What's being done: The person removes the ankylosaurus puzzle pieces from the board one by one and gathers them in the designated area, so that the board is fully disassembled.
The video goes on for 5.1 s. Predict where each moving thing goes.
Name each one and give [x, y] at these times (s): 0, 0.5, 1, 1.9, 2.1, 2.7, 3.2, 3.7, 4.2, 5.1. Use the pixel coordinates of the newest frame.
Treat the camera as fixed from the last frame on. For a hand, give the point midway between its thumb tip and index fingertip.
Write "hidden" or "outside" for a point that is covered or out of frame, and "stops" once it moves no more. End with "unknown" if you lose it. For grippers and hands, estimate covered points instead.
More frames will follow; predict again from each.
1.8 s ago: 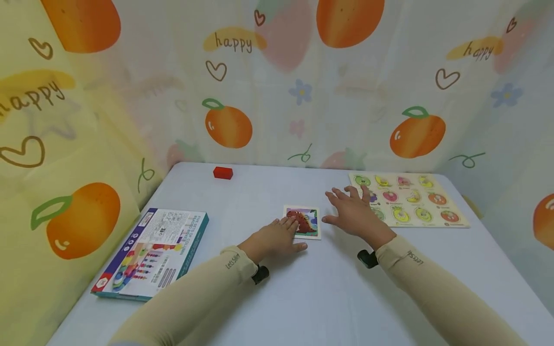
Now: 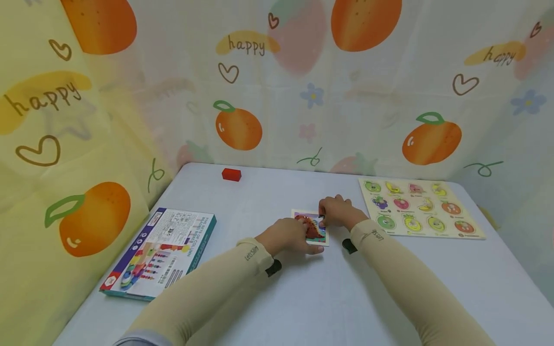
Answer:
white, blue and green corner puzzle piece: [320, 218] [320, 217] [320, 215] [319, 216] [336, 221] [387, 259] [387, 261] [386, 260] hidden hidden
right hand: [316, 220] [315, 220] [314, 217] [315, 213] [329, 215] [379, 251] [378, 252] [374, 246] [320, 229] [318, 226]

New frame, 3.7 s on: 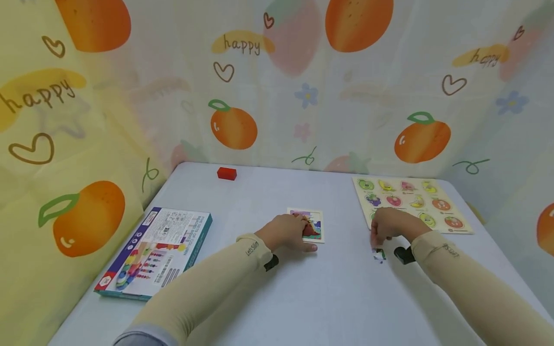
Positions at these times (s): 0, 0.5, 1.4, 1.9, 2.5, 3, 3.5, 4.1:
left hand: [306, 236] [304, 236] [307, 237] [310, 246] [310, 250] stops
right hand: [367, 242] [315, 226] [313, 224] stops

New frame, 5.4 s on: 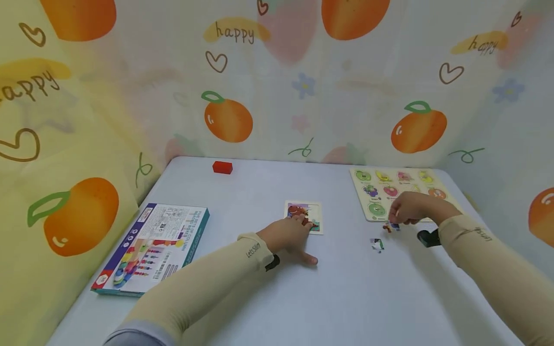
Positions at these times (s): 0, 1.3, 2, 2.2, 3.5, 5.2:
brown and blue edge puzzle piece: [391, 227] [399, 244] stops
teal and red corner puzzle piece: [315, 227] [315, 227] [308, 225] [308, 224] [399, 230] [426, 248]
right hand: [385, 222] [378, 228] [308, 228] [308, 228] [386, 224] unknown

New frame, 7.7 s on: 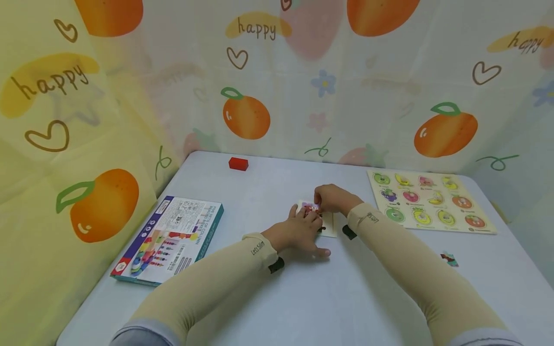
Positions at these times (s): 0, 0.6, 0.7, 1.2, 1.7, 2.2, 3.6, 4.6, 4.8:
left hand: [320, 237] [320, 238] [320, 238] [320, 239] [319, 241] [319, 240] [312, 228] stops

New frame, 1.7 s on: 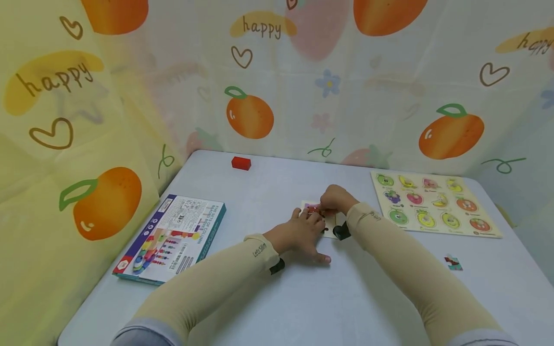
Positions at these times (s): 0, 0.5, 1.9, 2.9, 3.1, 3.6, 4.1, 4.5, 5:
left hand: [322, 242] [322, 241] [315, 229] stops

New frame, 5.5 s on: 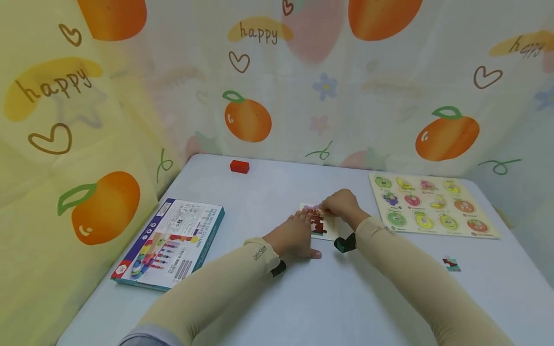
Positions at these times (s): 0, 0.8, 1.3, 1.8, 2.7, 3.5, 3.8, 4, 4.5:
pink and brown edge puzzle piece: [319, 210] [348, 211] [401, 279] [402, 281] [398, 281] hidden hidden hidden hidden
right hand: [317, 207] [345, 208] [399, 274] [401, 276] [309, 206] [311, 218] stops

